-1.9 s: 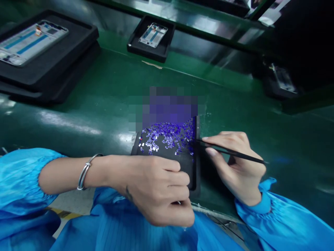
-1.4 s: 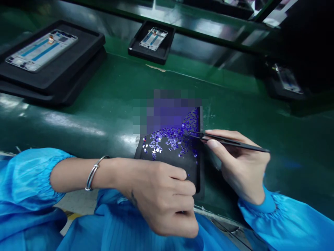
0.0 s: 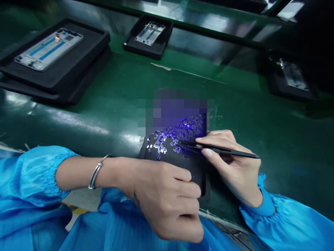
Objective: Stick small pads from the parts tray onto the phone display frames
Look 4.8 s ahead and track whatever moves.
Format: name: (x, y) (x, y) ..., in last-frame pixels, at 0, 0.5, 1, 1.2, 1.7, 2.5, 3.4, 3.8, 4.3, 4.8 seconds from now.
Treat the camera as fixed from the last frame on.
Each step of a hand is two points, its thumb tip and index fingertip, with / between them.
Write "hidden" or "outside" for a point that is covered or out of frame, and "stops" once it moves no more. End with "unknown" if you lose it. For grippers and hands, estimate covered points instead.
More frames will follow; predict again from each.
black tweezers: (220, 149) (221, 152) (238, 148) (274, 167) outside hidden (276, 122) (287, 123) (320, 126) outside
black foam tray: (290, 77) (290, 77) (290, 77) (290, 77) (303, 77) (283, 149) (262, 195) stops
phone display frame with blue strips: (293, 75) (293, 75) (293, 75) (293, 75) (306, 72) (280, 135) (256, 181) stops
left hand: (194, 216)/(176, 209) (189, 216)/(173, 212) (191, 199)/(182, 192) (205, 150)/(196, 146) (285, 100)/(295, 91) (252, 179)/(245, 171) (177, 152)/(173, 149) (187, 155)/(181, 152) (190, 157)/(185, 159) (328, 148)/(295, 140)
right hand: (200, 148)/(197, 142) (202, 151)/(198, 146) (224, 146)/(213, 136) (262, 165)/(249, 149) (250, 210)/(240, 195) unknown

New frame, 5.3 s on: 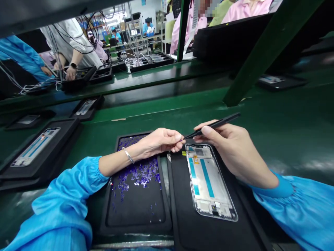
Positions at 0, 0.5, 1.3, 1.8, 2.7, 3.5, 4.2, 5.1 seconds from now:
black tweezers: (213, 126) (209, 128) (210, 128) (209, 127) (221, 119) (208, 136) (205, 139) (206, 136)
phone display frame with blue strips: (210, 181) (210, 181) (210, 181) (210, 181) (209, 179) (207, 188) stops
left hand: (187, 138)/(183, 143) (188, 139)/(183, 145) (189, 138)/(184, 145) (190, 138)/(184, 146) (208, 214)/(203, 215) (201, 220)/(201, 231) (196, 220)/(200, 232) (200, 218)/(200, 229)
right hand: (201, 127)/(196, 128) (198, 128)/(193, 130) (198, 129)/(193, 129) (199, 130)/(192, 130) (208, 120)/(205, 123) (195, 139)/(194, 141) (193, 143)/(191, 143) (193, 140)/(193, 141)

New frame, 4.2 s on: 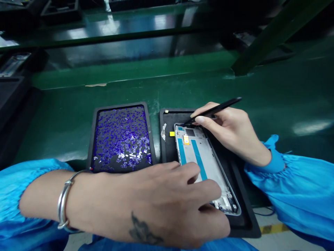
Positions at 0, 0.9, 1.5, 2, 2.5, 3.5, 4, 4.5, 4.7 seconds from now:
black tweezers: (211, 112) (214, 108) (213, 115) (213, 108) (212, 110) (294, 75) outside (239, 126) (214, 146)
black foam tray: (205, 171) (205, 171) (205, 171) (205, 171) (205, 171) (202, 169) (182, 99) (154, 57) (151, 57)
phone display frame with blue strips: (204, 167) (203, 167) (203, 167) (203, 166) (204, 165) (190, 156) (174, 96) (150, 55) (149, 52)
left hand: (190, 201)/(194, 212) (197, 202)/(195, 210) (198, 203)/(194, 209) (199, 204)/(191, 209) (197, 202)/(192, 208) (194, 227)/(183, 223) (179, 131)/(175, 128) (149, 77)/(151, 68) (161, 69)/(164, 60)
right hand: (196, 117)/(191, 117) (197, 113)/(194, 115) (196, 120)/(192, 118) (197, 114)/(192, 114) (195, 116)/(191, 114) (255, 77)/(245, 76) (286, 83)/(270, 82) (220, 127)/(216, 122) (203, 146)/(197, 142)

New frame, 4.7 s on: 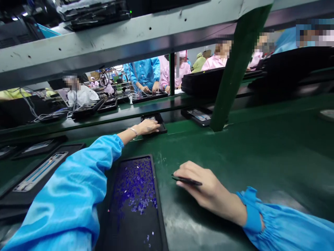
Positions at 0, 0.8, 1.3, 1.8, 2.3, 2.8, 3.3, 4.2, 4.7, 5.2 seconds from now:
black tweezers: (187, 181) (189, 189) (211, 165) (189, 145) (181, 150) stops
black foam tray: (153, 124) (144, 123) stops
phone display frame with blue strips: (152, 121) (143, 122) stops
black foam tray: (198, 116) (189, 119) (186, 133) (195, 207) (191, 201) stops
phone display frame with blue strips: (199, 114) (185, 117) (179, 129) (183, 193) stops
left hand: (158, 133)/(159, 128) (182, 130)/(183, 125) (177, 143)/(178, 141) outside (135, 194)/(139, 196) (129, 199)/(134, 204) (127, 197)/(135, 203) (124, 206)/(134, 209) (122, 205)/(134, 205) (116, 209)/(126, 211)
right hand: (181, 181)/(176, 178) (186, 188)/(183, 186) (196, 165)/(192, 163) (182, 145)/(184, 143) (175, 151)/(179, 149) stops

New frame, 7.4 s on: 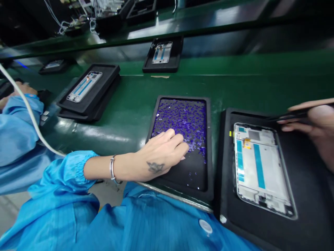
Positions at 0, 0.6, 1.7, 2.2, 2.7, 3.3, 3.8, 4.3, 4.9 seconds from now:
black tweezers: hidden hidden outside outside outside outside (322, 131) (316, 134) (319, 129)
phone display frame with blue strips: (262, 168) (262, 168) (262, 168) (262, 168) (260, 175) (279, 196) (276, 196) (275, 196) (273, 196)
left hand: (183, 155)/(178, 155) (315, 127)/(290, 129) (327, 123)/(281, 131) (330, 114)/(281, 129) (269, 230)/(254, 209) outside/(269, 231) (305, 245)/(268, 240) (302, 248)/(271, 242) (290, 239)/(260, 233)

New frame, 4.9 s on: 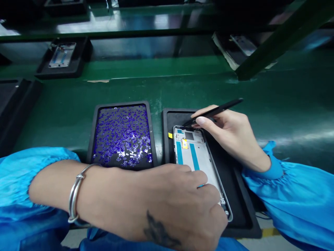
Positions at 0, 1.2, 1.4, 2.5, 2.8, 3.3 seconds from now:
black tweezers: (212, 112) (212, 112) (212, 112) (216, 118) (214, 119) (214, 120)
left hand: (206, 210)/(191, 214) (207, 209)/(193, 210) (207, 209)/(193, 210) (200, 215)/(190, 210) (201, 212)/(190, 208) (202, 212)/(191, 209)
right hand: (196, 118)/(193, 117) (196, 116)/(193, 116) (195, 117)/(192, 117) (197, 123)/(192, 122) stops

